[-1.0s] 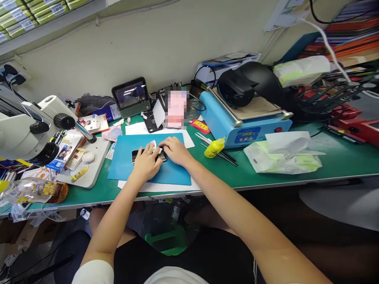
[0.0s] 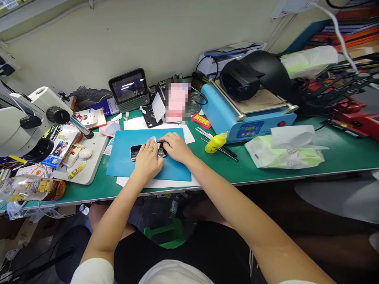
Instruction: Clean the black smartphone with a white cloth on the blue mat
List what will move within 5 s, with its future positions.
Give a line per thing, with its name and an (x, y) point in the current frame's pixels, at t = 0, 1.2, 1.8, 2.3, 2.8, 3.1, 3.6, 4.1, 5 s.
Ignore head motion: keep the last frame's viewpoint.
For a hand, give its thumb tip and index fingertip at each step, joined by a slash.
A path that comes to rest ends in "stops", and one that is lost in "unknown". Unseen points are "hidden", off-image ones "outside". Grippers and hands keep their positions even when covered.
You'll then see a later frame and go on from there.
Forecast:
black smartphone: (136, 152) (151, 153) (154, 151) (153, 151) (153, 151) (153, 151) (153, 150) (154, 150) (151, 154)
small white cloth: (152, 141) (144, 149) (148, 148) hidden hidden hidden hidden hidden (141, 152)
left hand: (157, 157)/(156, 144) (148, 159)/(149, 148) (150, 155)/(150, 147) (149, 155)/(151, 147) (149, 154)/(149, 145) (148, 155)/(148, 145) (151, 154)/(150, 147) (154, 152)/(151, 147) (141, 157)/(144, 151)

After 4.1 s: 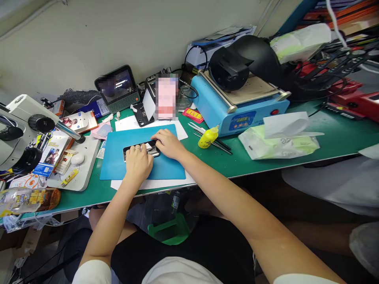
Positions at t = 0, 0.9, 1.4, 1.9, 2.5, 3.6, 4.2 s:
black smartphone: (149, 149) (146, 154) (151, 157) (154, 156) (155, 156) (155, 156) (151, 156)
small white cloth: hidden (133, 154) (129, 152) (129, 152) (134, 152) (159, 148) (146, 141)
left hand: (146, 153)/(144, 148) (133, 159)/(136, 152) unknown
right hand: (157, 141)/(149, 141) (154, 142)/(150, 143) (156, 143)/(149, 144) (156, 145)/(149, 145) (159, 141)/(152, 141) (156, 128)/(152, 129) (151, 139)/(148, 141)

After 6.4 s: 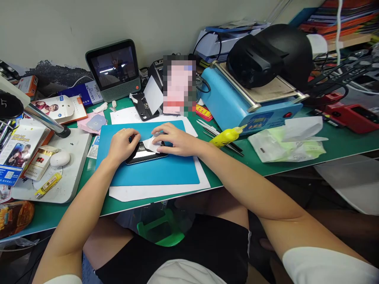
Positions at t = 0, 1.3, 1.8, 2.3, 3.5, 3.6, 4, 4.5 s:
black smartphone: (144, 152) (160, 149) stops
left hand: (139, 135)/(139, 139) (151, 152)/(160, 146) (152, 154)/(159, 148) (145, 146)/(150, 144) (144, 144)/(150, 142) stops
right hand: (156, 151)/(151, 147) (161, 130)/(156, 131) (160, 133)/(157, 136) (158, 143)/(152, 133) (157, 134)/(151, 131) stops

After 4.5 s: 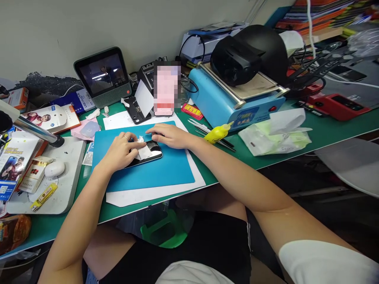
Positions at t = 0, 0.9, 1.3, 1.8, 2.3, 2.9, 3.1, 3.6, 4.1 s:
black smartphone: (150, 155) (150, 155) (150, 155) (150, 155) (150, 155) (138, 157) (137, 158) (145, 150) (146, 146)
small white cloth: (143, 149) (152, 148) (151, 150) (138, 148) (126, 147) (122, 141) (124, 140) hidden hidden
left hand: (137, 149)/(147, 147) (144, 152)/(152, 149) (142, 152)/(150, 149) (140, 150)/(139, 153) (125, 141)/(124, 145) (120, 138)/(125, 134) (125, 140)/(130, 139) (139, 157)/(133, 143) (143, 160)/(134, 138)
right hand: (150, 138)/(144, 136) (151, 137)/(144, 136) (151, 136)/(145, 136) (151, 137)/(145, 135) (151, 137)/(145, 135) (150, 150)/(144, 141) (148, 166)/(138, 143) (155, 157)/(142, 134) (155, 152)/(144, 130)

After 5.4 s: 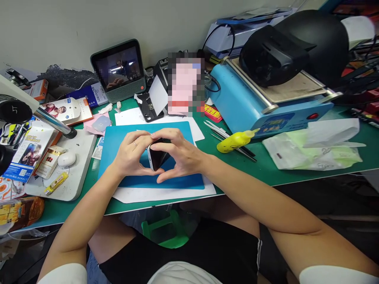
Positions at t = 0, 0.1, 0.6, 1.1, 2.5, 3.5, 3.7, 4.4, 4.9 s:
black smartphone: (158, 155) (158, 156) (158, 156) (155, 156) (153, 162) stops
small white cloth: hidden hidden hidden hidden (149, 140) (125, 138) (125, 146) (131, 167) (129, 171)
clear glass screen protector: hidden hidden hidden (160, 156) (184, 115) (151, 135) (146, 136) stops
left hand: (162, 174)/(158, 140) (162, 174)/(158, 142) (163, 175)/(159, 146) (163, 173)/(158, 144) (146, 147)/(144, 136) (122, 133)/(119, 141) (124, 137)/(117, 147) (134, 164)/(127, 168) (136, 170)/(123, 168)
right hand: (158, 183)/(147, 150) (157, 184)/(148, 151) (156, 183)/(149, 152) (156, 183)/(153, 151) (190, 117)/(190, 89) (163, 140)/(158, 116) (157, 143)/(154, 123) (160, 155)/(157, 142) (162, 175)/(150, 155)

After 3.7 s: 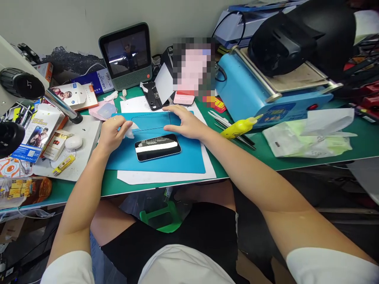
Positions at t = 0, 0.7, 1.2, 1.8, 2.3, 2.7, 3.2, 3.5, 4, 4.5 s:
small white cloth: (131, 129) (135, 151) (134, 154) (131, 155) (139, 159) (141, 155) (142, 150) (141, 145) (133, 145) (139, 143)
left hand: (131, 120)/(123, 131) (138, 148)/(132, 152) (141, 154)/(129, 152) (136, 154)/(125, 150) (146, 157)/(133, 152) (145, 151)/(131, 147) (144, 148)/(132, 149) (143, 145)/(130, 147) (137, 143)/(130, 148) (142, 143)/(129, 146)
right hand: (162, 128)/(160, 110) (165, 139)/(162, 128) (166, 159)/(155, 141) (165, 157)/(154, 138) stops

